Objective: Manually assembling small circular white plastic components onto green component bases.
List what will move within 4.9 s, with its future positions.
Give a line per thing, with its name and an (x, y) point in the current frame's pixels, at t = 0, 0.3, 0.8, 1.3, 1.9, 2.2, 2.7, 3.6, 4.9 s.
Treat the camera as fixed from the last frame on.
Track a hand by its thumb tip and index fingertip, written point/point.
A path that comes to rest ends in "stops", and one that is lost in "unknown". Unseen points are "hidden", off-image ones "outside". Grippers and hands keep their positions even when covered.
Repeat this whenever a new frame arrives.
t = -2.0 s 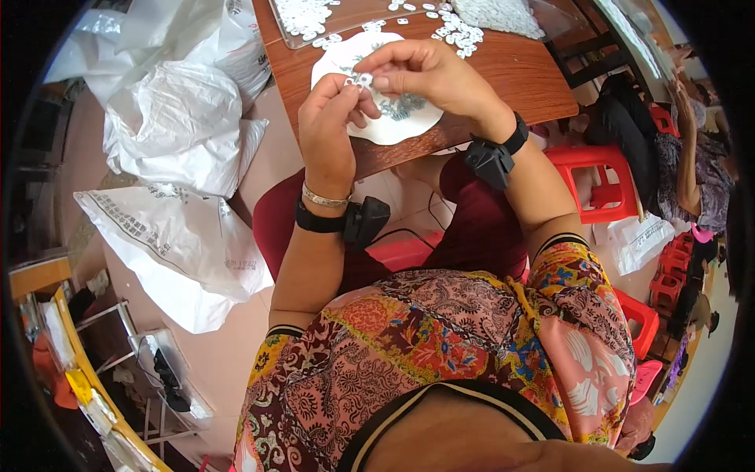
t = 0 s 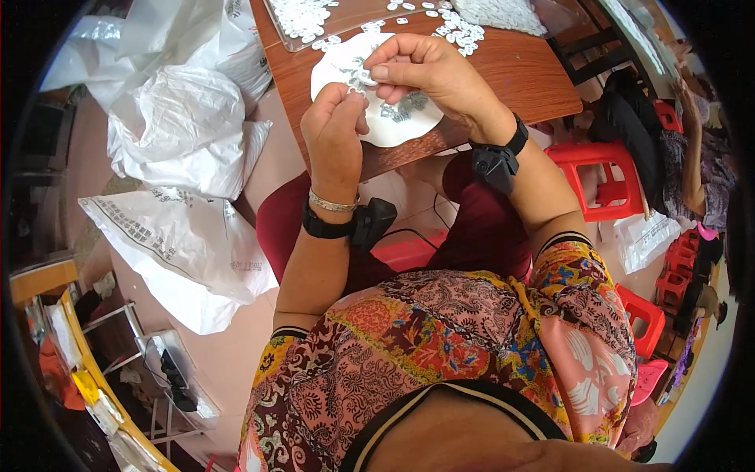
white oval plastic housing: (368, 78) (368, 77) (366, 77) (371, 75) (368, 77) (369, 78) (360, 85) (369, 89) (371, 96)
left hand: (355, 96)/(361, 111) (356, 97)/(363, 110) (358, 98)/(364, 107) (357, 97)/(363, 107) (359, 98)/(364, 107) (360, 98)/(365, 103) (362, 98)/(367, 109) (353, 88)/(376, 101) (351, 95)/(374, 102)
right hand: (375, 70)/(365, 68) (375, 73)/(367, 68) (375, 73)/(368, 67) (381, 66)/(370, 65) (379, 72)/(371, 67) (379, 72)/(370, 68) (373, 82)/(364, 77) (378, 106)/(366, 78) (369, 106)/(356, 86)

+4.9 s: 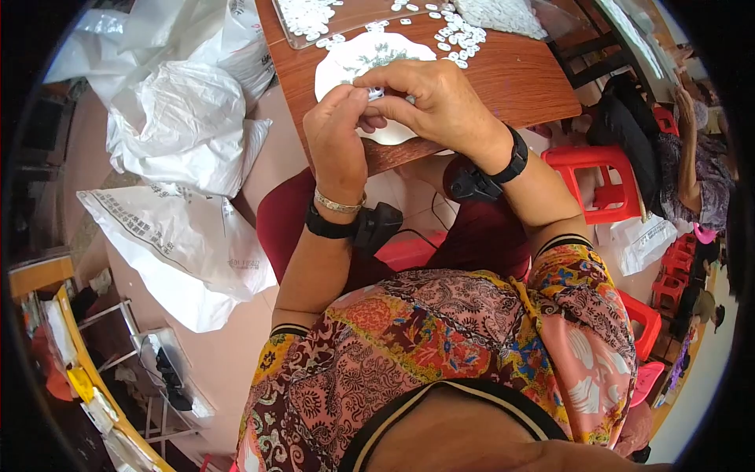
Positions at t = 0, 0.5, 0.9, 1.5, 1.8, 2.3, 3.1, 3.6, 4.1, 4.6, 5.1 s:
small white plastic insert: (369, 93) (355, 86) (361, 87) hidden hidden hidden hidden hidden hidden hidden hidden
small white plastic insert: hidden hidden hidden hidden hidden hidden (365, 89) (337, 86) (332, 85) (337, 85) (341, 84)
left hand: (356, 91)/(378, 100) (343, 85)/(362, 96) (349, 85)/(367, 97) (338, 88)/(356, 97) (338, 89)/(354, 98) (350, 90)/(366, 100) (363, 94)/(366, 104) (339, 88)/(345, 97) (332, 88)/(340, 94) (338, 85)/(346, 96) (342, 84)/(350, 96)
right hand: (374, 103)/(362, 83) (366, 112)/(352, 80) (370, 104)/(361, 80) outside (469, 6)/(472, 4) (437, 35)/(436, 28) (374, 88)/(368, 84) (385, 82)/(379, 77) (379, 79)/(380, 75) (387, 57)/(384, 55) (376, 58)/(384, 67)

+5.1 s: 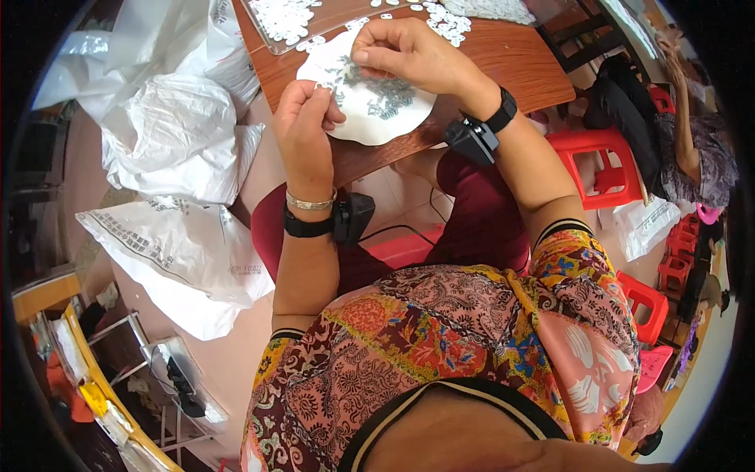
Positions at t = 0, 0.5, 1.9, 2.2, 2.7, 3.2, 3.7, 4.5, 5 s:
tiny metal spring: (352, 58) (341, 79) hidden hidden hidden hidden hidden hidden hidden
white oval plastic housing: hidden hidden hidden hidden (382, 39) (349, 81) (347, 66) stops
left hand: (321, 87)/(331, 99) (336, 90)/(344, 102) (332, 91)/(341, 100) (332, 91)/(341, 98) (334, 92)/(346, 98) (329, 90)/(344, 91) (334, 90)/(344, 99) stops
right hand: (354, 57)/(364, 65) (348, 76)/(349, 81) (385, 37)/(385, 38) (424, 33)/(426, 27) (387, 35)/(378, 35) (361, 82)/(338, 73) (358, 69)/(341, 59) (354, 74)/(341, 68) (360, 63)/(345, 61)

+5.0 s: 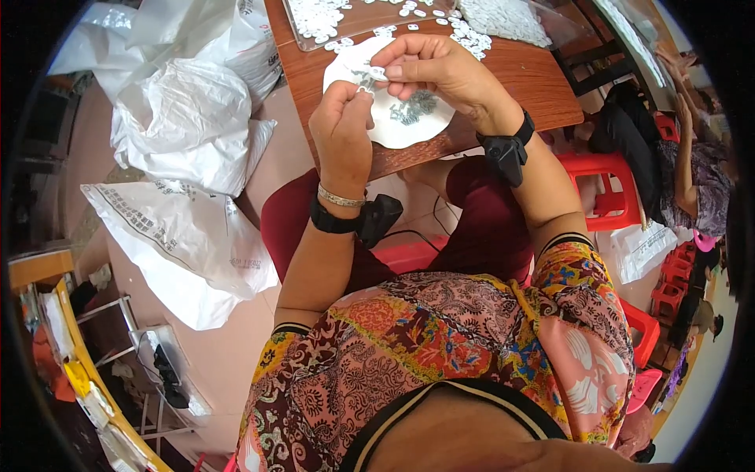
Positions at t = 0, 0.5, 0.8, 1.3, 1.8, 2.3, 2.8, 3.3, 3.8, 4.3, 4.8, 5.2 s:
small white plastic insert: (362, 90) (364, 90) (366, 91) (363, 90) (365, 88) (368, 93) (369, 94) (402, 38) hidden hidden hidden hidden
white oval plastic housing: (377, 73) (378, 75) (376, 77) (370, 85) (374, 88) (374, 93) (375, 94) (407, 37) hidden hidden hidden hidden
left hand: (363, 96)/(368, 105) (365, 95)/(371, 107) (365, 95)/(371, 108) (364, 96)/(371, 107) (361, 89)/(377, 101) (355, 87)/(375, 96) (357, 91)/(377, 102) (349, 95)/(365, 99) (351, 87)/(367, 92) (362, 88)/(378, 95) (364, 66)/(379, 74) (357, 65)/(371, 73)
right hand: (390, 69)/(375, 65) (390, 70)/(375, 66) (389, 75)/(374, 71) (381, 91)/(369, 78) (382, 104)/(367, 78) (372, 104)/(361, 79) (374, 104)/(363, 86) (404, 47)/(395, 24) (476, 10)/(478, 7) (450, 35)/(448, 30) (434, 43)/(431, 37) (441, 38)/(444, 40)

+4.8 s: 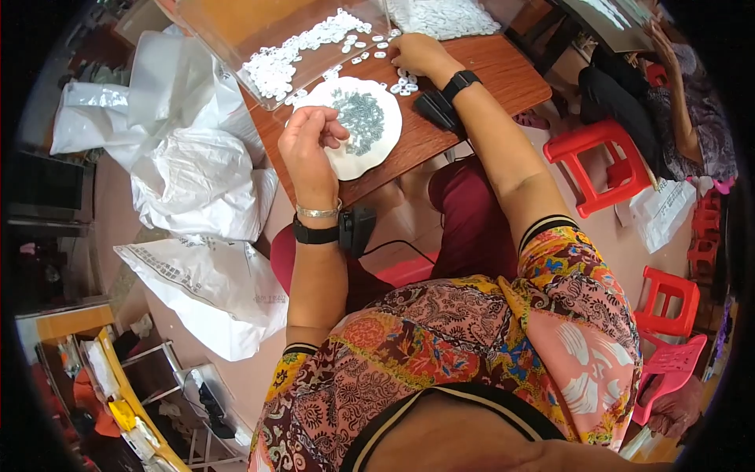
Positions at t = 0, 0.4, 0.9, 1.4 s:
small white plastic insert: hidden (397, 62) (336, 90) (329, 106)
left hand: (317, 112)/(334, 115) (313, 112)/(328, 115) (334, 96)/(345, 105) (319, 104)/(333, 110)
right hand: (396, 63)/(392, 57) (398, 57)/(401, 58) (342, 88)/(338, 88) (337, 101)/(334, 96)

